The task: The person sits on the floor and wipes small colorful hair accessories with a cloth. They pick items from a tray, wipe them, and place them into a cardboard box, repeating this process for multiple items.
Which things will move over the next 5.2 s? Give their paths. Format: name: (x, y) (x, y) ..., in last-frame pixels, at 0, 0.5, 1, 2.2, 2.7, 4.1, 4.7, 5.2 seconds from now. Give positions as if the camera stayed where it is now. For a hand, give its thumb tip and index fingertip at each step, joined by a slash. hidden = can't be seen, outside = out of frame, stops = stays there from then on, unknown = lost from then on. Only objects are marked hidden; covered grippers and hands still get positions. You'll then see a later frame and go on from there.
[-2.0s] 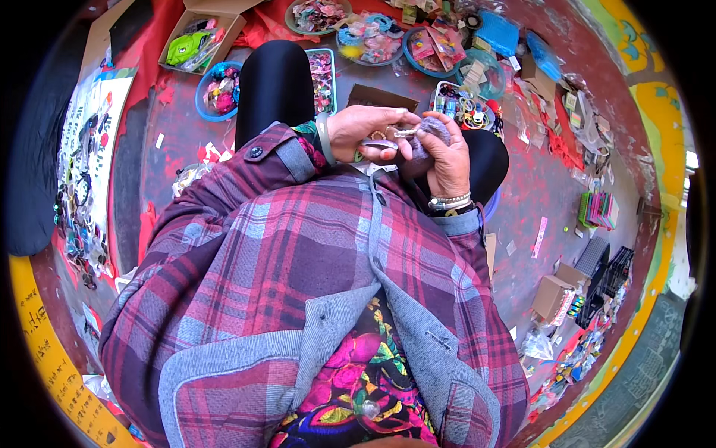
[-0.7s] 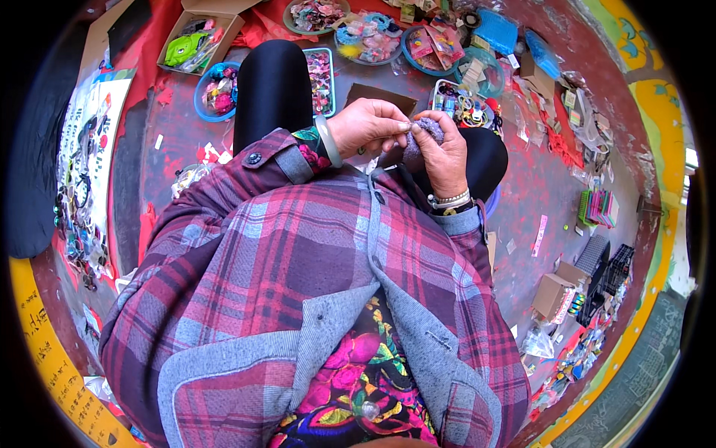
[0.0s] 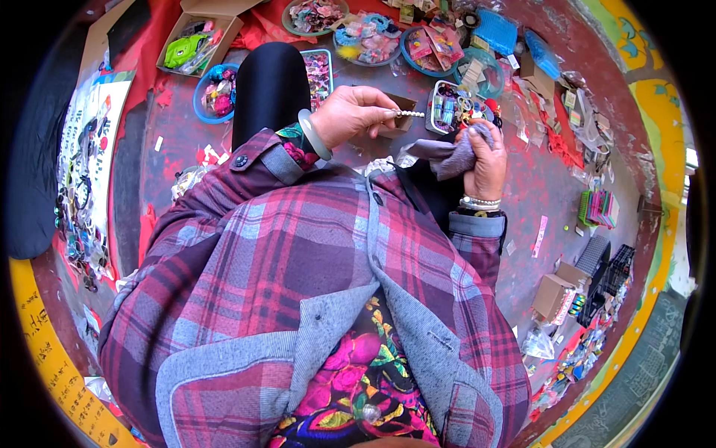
purple cloth: (450, 153) (451, 157) (447, 158) (418, 137) (413, 140) (457, 153) (452, 155) (440, 159)
pearl hair clip: (409, 113) (394, 103) hidden hidden hidden hidden hidden hidden
white snap hair clip: hidden hidden (386, 108) (397, 123) (397, 132) hidden hidden hidden
small gold hair clip: hidden hidden (370, 115) (364, 145) hidden hidden (390, 120) (396, 121)
light green snap hair clip: hidden hidden (373, 125) hidden hidden (369, 120) (368, 139) (351, 153)
left hand: (391, 112)/(398, 111) (389, 100)/(392, 99) (388, 90)/(409, 107) (391, 114)/(393, 148) (400, 130)/(396, 139) (377, 95)/(383, 101) (387, 120)/(409, 116) (392, 118)/(400, 127)
right hand: (471, 130)/(474, 120) (478, 136)/(478, 126) (469, 135)/(468, 125) (409, 140)/(415, 116) (397, 142)/(405, 117) (499, 142)/(487, 128) (484, 138)/(475, 126) (464, 137)/(452, 125)

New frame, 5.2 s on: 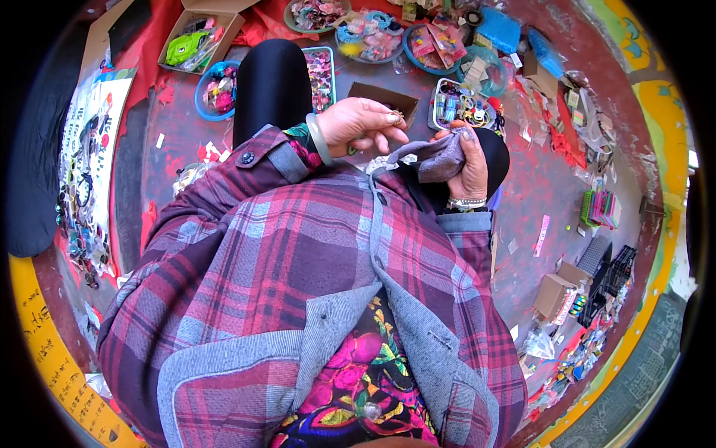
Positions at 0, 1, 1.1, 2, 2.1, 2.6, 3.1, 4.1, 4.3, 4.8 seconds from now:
purple cloth: (441, 157) (421, 142) (441, 147) (449, 154) (448, 154) (437, 141) (419, 122) (458, 137) (474, 141) (462, 134)
light green snap hair clip: (351, 150) hidden hidden (379, 123) (382, 121) (393, 113) (393, 112) (393, 111) (375, 111) hidden
left hand: (392, 115)/(401, 124) (400, 120)/(403, 126) (388, 103)/(391, 111) (380, 101)/(392, 107) (379, 109)/(396, 106) (382, 104)/(396, 109) (395, 110)/(405, 114) (379, 106)/(384, 109) (368, 108)/(369, 111) (338, 92)/(343, 97)
right hand: (466, 134)/(454, 123) (437, 117)/(435, 111) (469, 120)/(460, 114) (482, 129)/(471, 123) (481, 129)/(469, 123) (464, 131)/(456, 113) (415, 124)/(415, 103) (490, 124)/(485, 112) (504, 133)/(496, 119) (491, 122)/(483, 113)

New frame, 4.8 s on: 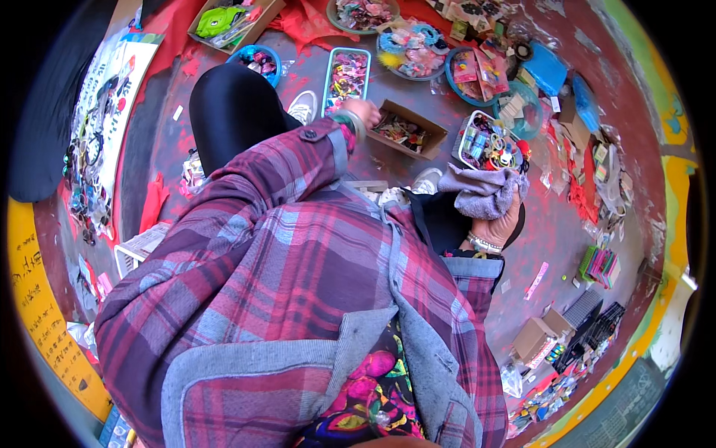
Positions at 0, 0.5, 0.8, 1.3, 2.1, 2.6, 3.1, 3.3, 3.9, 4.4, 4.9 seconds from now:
purple cloth: (483, 190) (460, 183) (456, 178) (449, 172) (444, 175) (445, 174) (443, 172) (446, 171) (444, 193) (438, 216) (434, 217)
bunch of colorful hair clips: hidden hidden hidden hidden hidden (338, 94) (341, 87) (356, 69) (394, 163) (403, 189) (392, 188)
left hand: (366, 102)/(370, 109) (335, 107)/(327, 104) (348, 120)/(334, 100) (346, 116)/(349, 100) (339, 101)/(337, 95) (329, 85)/(337, 79) (333, 70)/(343, 70) (355, 54)/(366, 54) (410, 132)/(433, 143) (418, 165)/(441, 169) (408, 162)/(427, 167)
right hand: (515, 187)/(510, 173) (492, 176)/(487, 164) (482, 167)/(477, 159) (476, 163)/(470, 156) (472, 162)/(466, 155) (471, 161)/(465, 153) (471, 159)/(464, 148) (475, 160)/(466, 146) (463, 174)/(458, 161) (448, 189)/(444, 185) (454, 190)/(450, 184)

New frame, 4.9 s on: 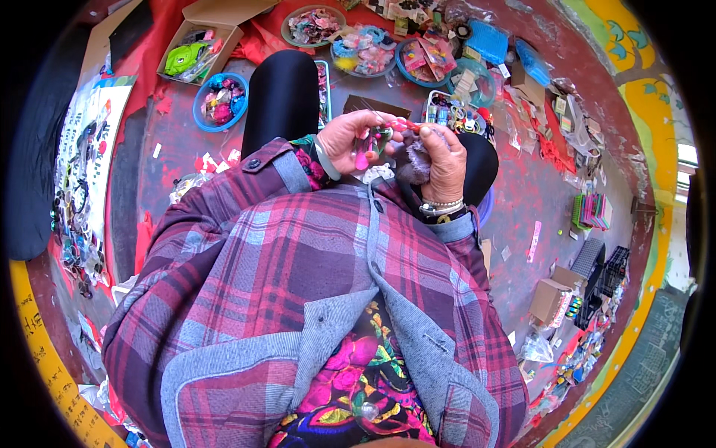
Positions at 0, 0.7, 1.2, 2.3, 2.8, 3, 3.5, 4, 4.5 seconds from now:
purple cloth: (415, 160) (428, 137) (408, 139) (445, 154) (442, 152) (442, 152) (421, 144) (404, 136) (424, 144)
bunch of colorful hair clips: (371, 147) (362, 147) (373, 152) (377, 126) (374, 128) (376, 127) (382, 132) (384, 135) (387, 139)
left hand: (379, 120)/(397, 121) (386, 116)/(388, 122) (391, 131)/(389, 140) (388, 105)/(396, 110) (388, 103)/(399, 118) (388, 100)/(399, 120) (385, 95)/(402, 121) (395, 103)/(408, 117) (403, 108)/(406, 124)
right hand: (425, 130)/(420, 128) (454, 124)/(444, 106) (405, 137)/(407, 113) (465, 144)/(467, 127) (460, 144)/(460, 126) (459, 144)/(460, 126) (423, 134)/(426, 119) (396, 135)/(406, 119) (428, 130)/(434, 118)

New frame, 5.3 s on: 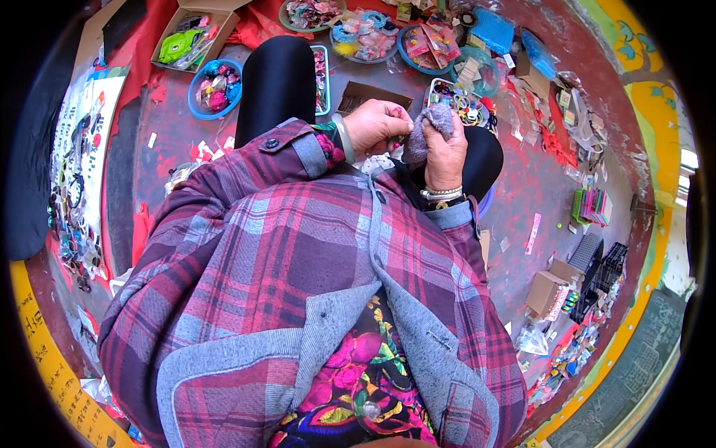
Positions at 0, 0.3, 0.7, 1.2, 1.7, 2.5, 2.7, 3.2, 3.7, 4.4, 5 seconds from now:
purple cloth: (428, 129) (432, 137) (441, 139) (442, 140) (434, 147) (427, 160) (425, 160) (437, 136) (423, 136) (441, 147) (439, 143)
bunch of colorful hair clips: (394, 142) (390, 140) (377, 132) (378, 111) (384, 124) (385, 139) (385, 144) (384, 139) (385, 146) (381, 142) (377, 134)
blue hair clip with pink flower: (417, 123) (418, 125) (409, 109) hidden hidden hidden hidden hidden hidden hidden hidden
dark green hair clip: hidden hidden hidden hidden (397, 114) (426, 128) (421, 130) (419, 119) (419, 123) (420, 129) (415, 118)
left hand: (412, 126)/(410, 130) (412, 122)/(409, 126) (401, 105)/(401, 113) (385, 88)/(391, 98) (396, 92)/(413, 115) (411, 117)/(417, 129) (414, 128)/(417, 130) (411, 120)/(412, 123) (409, 128)/(412, 130) (408, 123)/(411, 129) (403, 117)/(406, 123)
right hand: (424, 121)/(433, 107) (434, 122)/(442, 109) (455, 127)/(460, 116) (455, 127)/(460, 118) (449, 126)/(443, 122) (440, 130)/(439, 126) (434, 129)/(431, 125) (444, 118)/(443, 105) (423, 119)/(432, 109) (466, 120)/(462, 113) (461, 120)/(464, 111)

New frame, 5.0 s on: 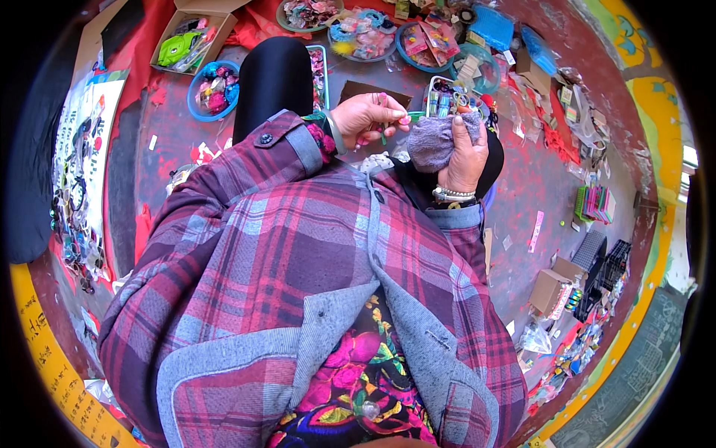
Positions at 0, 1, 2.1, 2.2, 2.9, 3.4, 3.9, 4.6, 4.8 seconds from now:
purple cloth: (437, 141) (433, 137) (450, 149) (450, 149) (431, 157) (419, 153) (430, 153) (422, 119) (410, 126)
bunch of colorful hair clips: (375, 133) (372, 125) (363, 116) (364, 116) (379, 132) (382, 146) (381, 133) hidden hidden
dark green hair clip: (413, 116) (411, 104) (385, 103) (385, 102) hidden hidden hidden hidden hidden
long pink hair clip: hidden hidden hidden hidden (366, 137) (400, 130) (420, 122) hidden hidden
left hand: (401, 115)/(404, 121) (398, 99)/(403, 107) (377, 94)/(382, 100) (377, 93)/(383, 100) (393, 80)/(415, 128) (399, 106)/(411, 141) (402, 110)/(407, 134) (409, 123)/(408, 123) (405, 128)/(407, 128)
right hand: (459, 117)/(463, 108) (444, 129)/(453, 116) (468, 133)/(474, 119) (467, 134)/(474, 119) (441, 124)/(436, 122) (422, 132)/(420, 120) (449, 135)/(449, 121) (420, 127)/(429, 105) (398, 131)/(412, 108)

